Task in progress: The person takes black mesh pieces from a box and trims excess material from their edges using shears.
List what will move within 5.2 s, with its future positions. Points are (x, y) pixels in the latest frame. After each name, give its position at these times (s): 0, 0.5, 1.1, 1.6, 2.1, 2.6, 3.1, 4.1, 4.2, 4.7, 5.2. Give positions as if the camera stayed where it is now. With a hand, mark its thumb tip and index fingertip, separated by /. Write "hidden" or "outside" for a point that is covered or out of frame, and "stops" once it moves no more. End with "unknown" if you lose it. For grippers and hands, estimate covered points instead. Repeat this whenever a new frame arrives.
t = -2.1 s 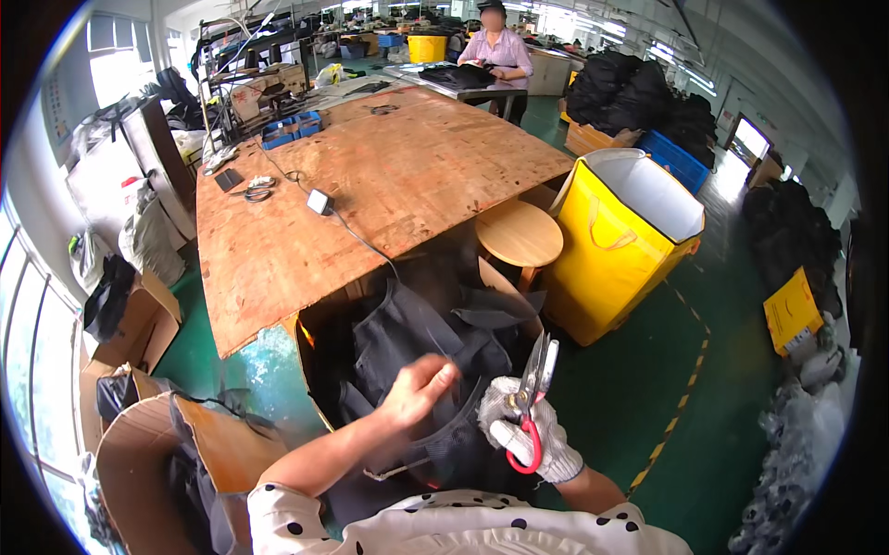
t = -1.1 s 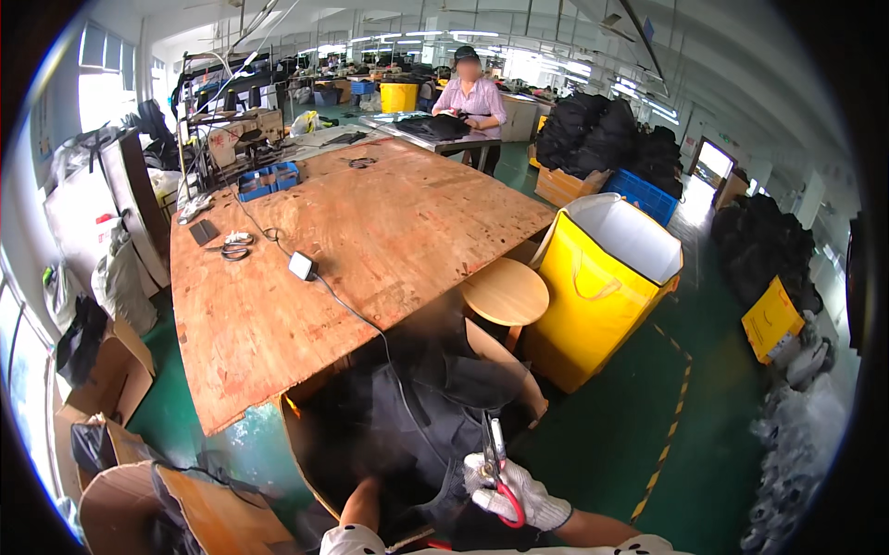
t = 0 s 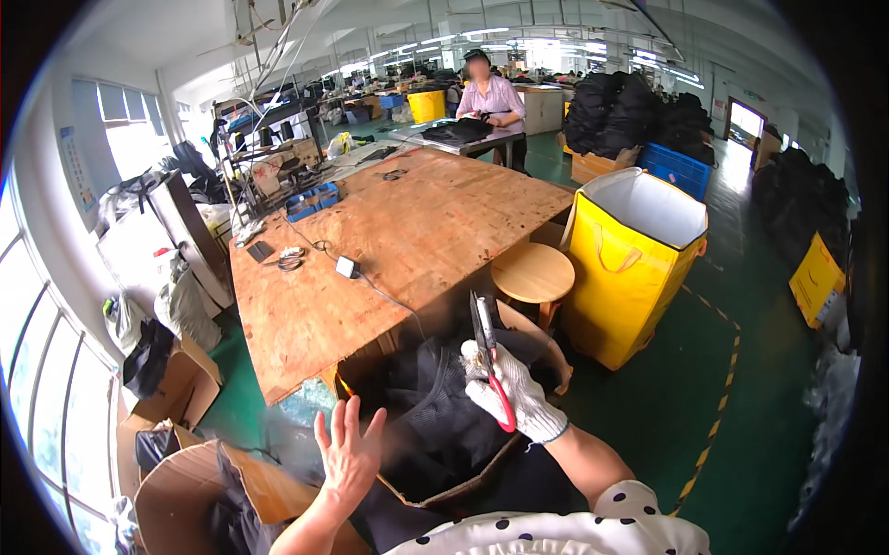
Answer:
red-handled shears: (490, 366) (530, 327) (525, 325) (541, 420) (474, 432) (467, 419) (510, 339) (544, 310) (555, 311) (505, 430) (478, 421)
black mesh strip with bound edge: hidden (441, 414) (417, 435) (411, 443) (420, 453) (423, 450) (458, 415) (425, 430) (418, 431) (418, 440) (419, 449)
left hand: (370, 436)/(377, 410) (410, 432)/(410, 435) (396, 423)/(414, 421) (396, 401)/(418, 394) (406, 410)/(431, 402) (415, 407)/(435, 400) (443, 406)/(440, 400) (403, 405)/(434, 404) (401, 403)/(432, 401) (412, 394)/(432, 396) (418, 402)/(429, 411)
right hand: (475, 380)/(475, 362) (506, 347)/(504, 332) (506, 341)/(507, 318) (523, 403)/(513, 408) (470, 429)/(463, 445) (463, 419)/(459, 434) (504, 323)/(506, 331) (534, 309)/(540, 315) (548, 304)/(554, 317) (499, 429)/(494, 445) (477, 423)/(472, 440)

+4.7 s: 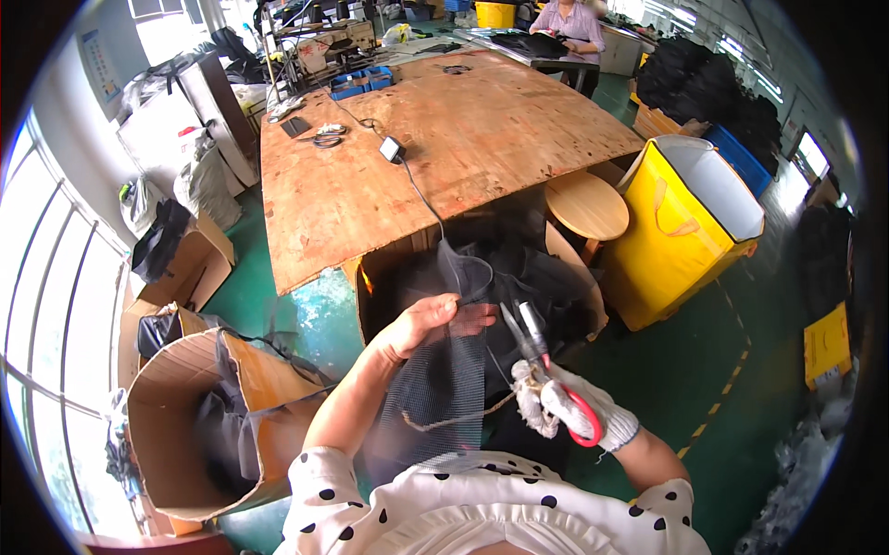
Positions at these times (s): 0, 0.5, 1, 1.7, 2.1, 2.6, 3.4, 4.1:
red-handled shears: (547, 372) (518, 353) (545, 301) (602, 240) (625, 231) (661, 344) (547, 335) (538, 332)
black mesh strip with bound edge: (447, 361) (447, 372) (459, 358) (501, 327) (482, 343) (476, 327) (473, 358) (465, 362)
left hand: (453, 305)/(472, 312) (457, 316)/(465, 329) (469, 303)/(476, 310) (444, 332)/(444, 320) (455, 311)/(490, 308) (487, 266)/(514, 265) (496, 304)/(519, 305) (485, 300)/(504, 305)
right hand: (542, 369)/(530, 386) (517, 355)/(505, 372) (542, 300)/(531, 310) (593, 227)/(590, 228) (597, 237)/(604, 223) (656, 313)/(650, 314) (546, 337)/(528, 354) (536, 333)/(523, 344)

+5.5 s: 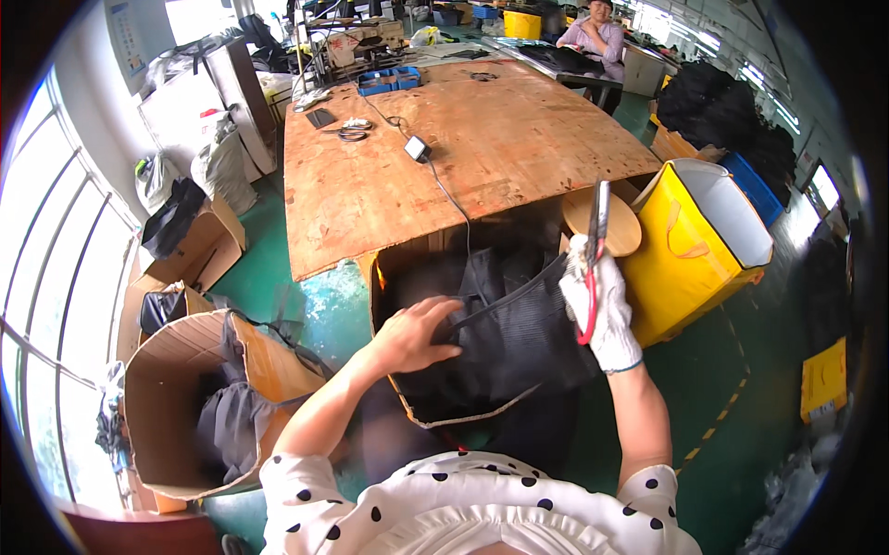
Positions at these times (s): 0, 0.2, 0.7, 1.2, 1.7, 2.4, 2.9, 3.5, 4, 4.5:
red-handled shears: (592, 264) (616, 236) (672, 246) (642, 226) (638, 194) (640, 211) (628, 221) (620, 256) (645, 248) (609, 266)
black mesh strip with bound edge: (507, 333) (488, 324) (550, 308) (558, 313) (560, 283) (557, 289) (546, 289) (532, 317) (545, 324) (470, 345)
pile of black mesh pieces: (493, 284) (493, 284) (493, 284) (493, 284) (493, 284) (480, 328) (480, 306) (479, 312) (485, 295) (485, 295)
left hand: (456, 341)/(458, 308) (406, 354)/(403, 336) (415, 298)/(420, 285) (511, 325)/(501, 295) (576, 410)/(594, 396) (460, 382)/(455, 373) (509, 377)/(527, 338) (478, 379)/(482, 356) (509, 319)/(505, 293) (443, 319)/(455, 334)
right hand: (587, 242)/(583, 239) (619, 217)/(609, 219) (646, 249)/(653, 223) (613, 245)/(619, 208) (619, 210)/(620, 184) (613, 221)/(618, 194) (598, 243)/(600, 207) (594, 266)/(595, 241) (610, 280)/(614, 230) (599, 257)/(594, 247)

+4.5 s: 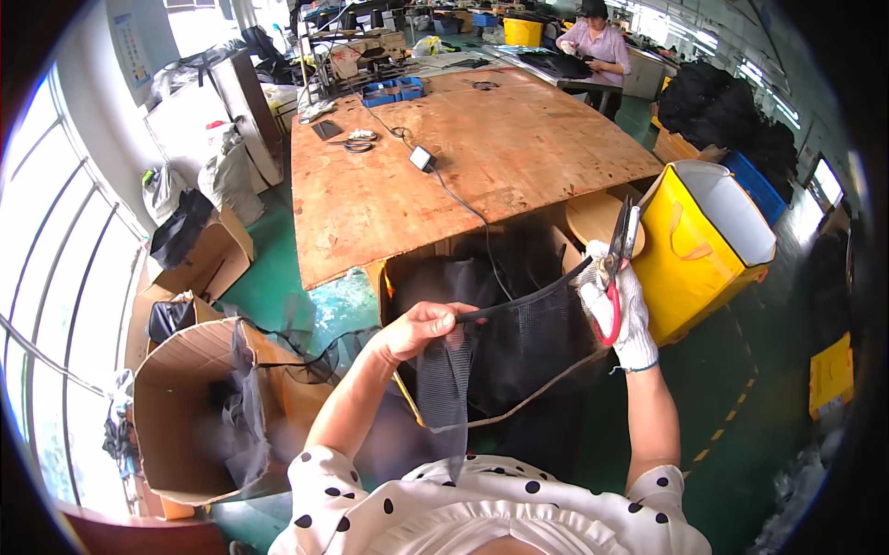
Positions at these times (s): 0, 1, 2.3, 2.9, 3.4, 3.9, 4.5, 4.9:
red-handled shears: (614, 269) (529, 377) (565, 298) (627, 272) (603, 272) (543, 380) (516, 361) (531, 331)
black mesh strip with bound edge: (479, 347) (471, 350) (501, 361) (518, 346) (462, 355) (442, 365) (437, 379) (457, 368)
left hand: (454, 322)/(465, 337) (456, 299)/(486, 298) (492, 328)/(492, 313) (465, 334)/(465, 338) (451, 319)/(483, 327) (450, 308)/(478, 311) (458, 318)/(471, 329) (467, 307)/(479, 310)
right hand: (603, 261)/(599, 251) (525, 366)/(519, 379) (545, 296)/(545, 297) (601, 284)/(607, 260) (608, 256)/(606, 257) (543, 366)/(527, 381) (509, 364)/(497, 373) (524, 330)/(511, 338)

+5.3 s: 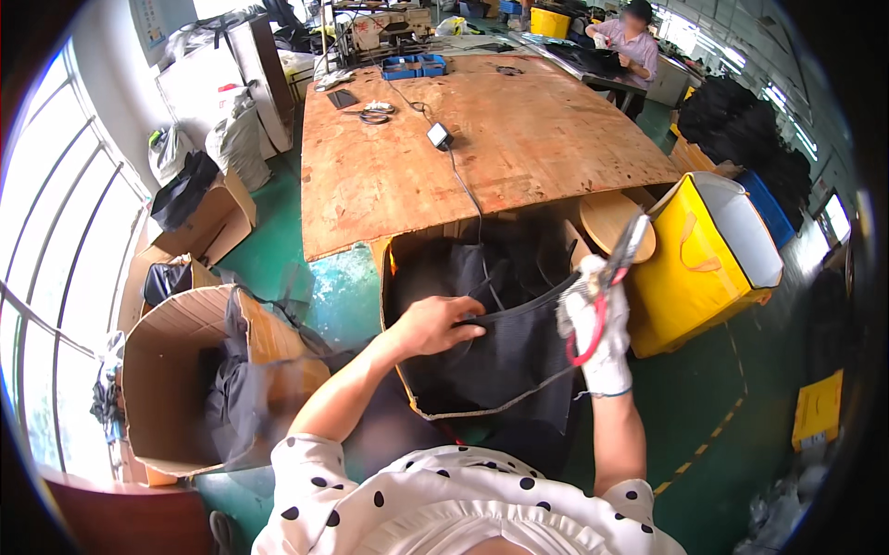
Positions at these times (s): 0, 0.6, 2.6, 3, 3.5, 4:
red-handled shears: (608, 284) (637, 282) (578, 302) (637, 280) (630, 275) (672, 334)
black mesh strip with bound edge: (507, 354) (489, 355) (516, 356) (529, 347) (466, 362) (437, 355)
left hand: (481, 329)/(481, 312) (476, 322)/(488, 332) (510, 307)/(516, 308) (466, 341)/(465, 327) (461, 334)/(488, 334) (437, 301)/(460, 308)
right hand: (596, 272)/(591, 278) (613, 279)/(626, 257) (572, 285)/(569, 294) (606, 289)/(613, 274) (598, 285)/(606, 276) (674, 312)/(669, 312)

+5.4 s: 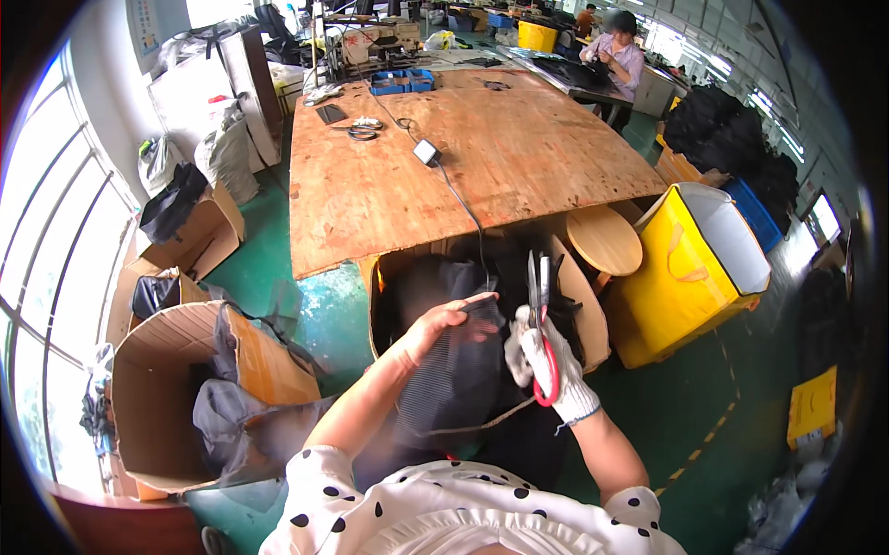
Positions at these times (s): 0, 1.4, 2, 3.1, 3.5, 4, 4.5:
red-handled shears: (540, 327) (619, 296) (521, 391) (551, 318) (613, 285) (620, 289) (627, 387)
black mesh strip with bound edge: (451, 368) (439, 367) (434, 379) (481, 371) (506, 364) (477, 355) (464, 359)
left hand: (467, 318)/(494, 300) (434, 335)/(466, 330) (449, 329)/(491, 319) (503, 335)/(515, 314) (460, 372)/(455, 347) (462, 322)/(491, 328) (451, 309)/(482, 310)
right hand: (523, 335)/(520, 328) (624, 281)/(617, 283) (518, 380)/(504, 397) (524, 333)/(531, 304) (587, 289)/(592, 277) (598, 283)/(607, 266) (621, 358)/(610, 362)

